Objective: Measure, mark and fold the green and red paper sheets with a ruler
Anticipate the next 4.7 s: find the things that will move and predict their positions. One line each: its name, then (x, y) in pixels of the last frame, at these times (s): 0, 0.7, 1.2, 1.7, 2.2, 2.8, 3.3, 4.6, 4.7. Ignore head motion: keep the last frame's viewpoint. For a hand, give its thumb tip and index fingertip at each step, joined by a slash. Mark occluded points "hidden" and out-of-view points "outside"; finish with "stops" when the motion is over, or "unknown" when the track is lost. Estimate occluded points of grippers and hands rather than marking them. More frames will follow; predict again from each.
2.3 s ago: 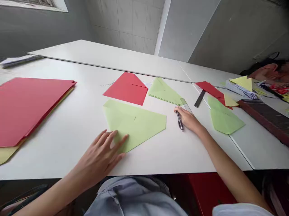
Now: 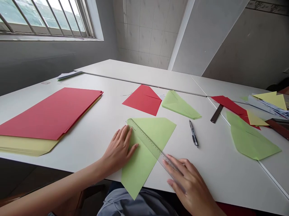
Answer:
light green paper sheet: (144, 149) (144, 149) (144, 149) (140, 153) (131, 158) (128, 159) (129, 161) (140, 150) (141, 151)
clear plastic ruler: (154, 151) (156, 152) (152, 151) (153, 152) (162, 160) (159, 171) (170, 182) (161, 164) (161, 164)
left hand: (138, 145)/(134, 130) (139, 146)/(135, 132) (139, 147)/(132, 129) (138, 147)/(132, 130) (133, 148)/(128, 124) (121, 131)/(125, 125) (127, 129)/(126, 120) (149, 200)/(144, 154) (146, 192)/(146, 155)
right hand: (172, 179)/(162, 162) (162, 118)/(163, 115) (163, 117)/(163, 115) (154, 123)/(143, 123) (136, 145)/(130, 129) (137, 146)/(130, 134) (141, 171)/(139, 140) (159, 191)/(159, 158) (158, 194)/(159, 158)

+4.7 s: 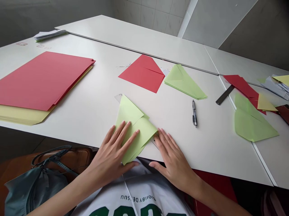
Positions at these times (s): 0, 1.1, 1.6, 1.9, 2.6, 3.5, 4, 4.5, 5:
light green paper sheet: (135, 127) (131, 111) (132, 125) (143, 134) (148, 127) (150, 146) (153, 96) (159, 111) (152, 155)
clear plastic ruler: (154, 140) (196, 164) (182, 127) stops
left hand: (138, 161)/(139, 131) (116, 128)/(131, 120) (111, 142)/(134, 135) (140, 165)/(153, 155) (140, 138)/(164, 130) (128, 134)/(142, 136) (133, 110)/(129, 116) (134, 129)/(134, 132) (127, 147)/(141, 151)
right hand: (149, 163)/(153, 135) (224, 186)/(210, 171) (183, 154)/(188, 135) (160, 148)/(147, 134) (164, 153)/(159, 127) (178, 127)/(167, 123) (180, 129)/(175, 118) (180, 129)/(179, 116) (181, 124)/(174, 113)

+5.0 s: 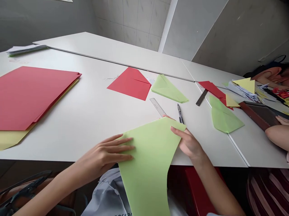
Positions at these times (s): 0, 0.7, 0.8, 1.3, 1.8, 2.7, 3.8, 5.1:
light green paper sheet: (148, 159) (138, 146) (138, 146) (137, 148) (135, 150) (136, 147) (128, 156) (136, 142)
left hand: (122, 156)/(137, 157) (128, 137)/(127, 122) (128, 137)/(126, 121) (128, 135)/(125, 123) (120, 136)/(125, 120) (131, 129)/(123, 115) (126, 124)/(123, 115) (134, 125)/(130, 122)
right hand: (170, 126)/(163, 117) (175, 132)/(148, 124) (175, 137)/(146, 132) (165, 146)/(141, 148) (160, 155)/(137, 155) (154, 166)/(149, 138) (150, 150)/(152, 127) (156, 144)/(153, 125)

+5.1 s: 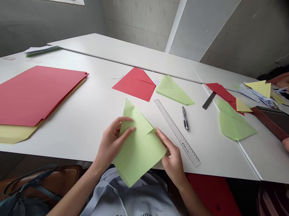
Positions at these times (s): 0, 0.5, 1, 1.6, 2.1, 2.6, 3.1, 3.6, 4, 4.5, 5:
light green paper sheet: (138, 144) (133, 151) (136, 138) (135, 137) (135, 135) (136, 133) (137, 132) (137, 132) (136, 133) (134, 133) (133, 134)
left hand: (136, 127)/(132, 123) (138, 127)/(136, 118) (129, 131)/(133, 120) (133, 140)/(134, 123) (126, 131)/(137, 122) (128, 133)/(139, 121) (129, 136)/(140, 126) (129, 138)/(141, 125) (128, 143)/(137, 119) (126, 138)/(135, 117) (125, 138)/(136, 121)
right hand: (159, 147)/(156, 128) (160, 153)/(137, 142) (162, 148)/(141, 133) (148, 152)/(132, 146) (149, 152)/(131, 146) (144, 155)/(130, 148) (139, 160)/(131, 148) (139, 154)/(132, 144) (137, 155)/(131, 142) stops

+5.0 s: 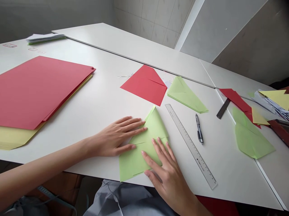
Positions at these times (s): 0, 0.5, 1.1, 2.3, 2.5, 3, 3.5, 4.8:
light green paper sheet: (144, 144) (142, 150) (139, 150) (141, 150) (149, 155) (172, 159) (176, 152) (175, 152)
left hand: (136, 148)/(149, 129) (134, 149)/(147, 131) (135, 148)/(148, 131) (136, 144)/(142, 123) (139, 158)/(145, 134) (143, 158)/(153, 140) (143, 129)/(147, 127) (140, 133)/(146, 129)
right hand: (148, 170)/(142, 152) (148, 133)/(147, 119) (143, 135)/(145, 119) (147, 130)/(147, 115) (150, 131)/(148, 116) (158, 135)/(149, 124) (156, 146)/(151, 131) (156, 147)/(148, 132)

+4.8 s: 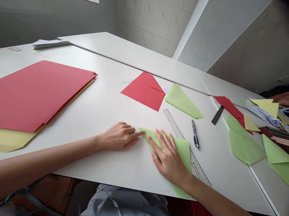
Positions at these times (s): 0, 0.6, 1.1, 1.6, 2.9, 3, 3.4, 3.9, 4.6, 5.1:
left hand: (139, 137)/(144, 134) (138, 135)/(144, 128) (140, 134)/(143, 128) (140, 137)/(144, 133) (143, 144)/(151, 139) (143, 144)/(151, 139) (144, 144)/(151, 139) (144, 144)/(151, 139) (144, 145)/(151, 139) (144, 147)/(152, 144)
right hand: (154, 151)/(147, 137) (154, 152)/(147, 137) (153, 152)/(148, 136) (153, 152)/(148, 136) (154, 151)/(156, 133) stops

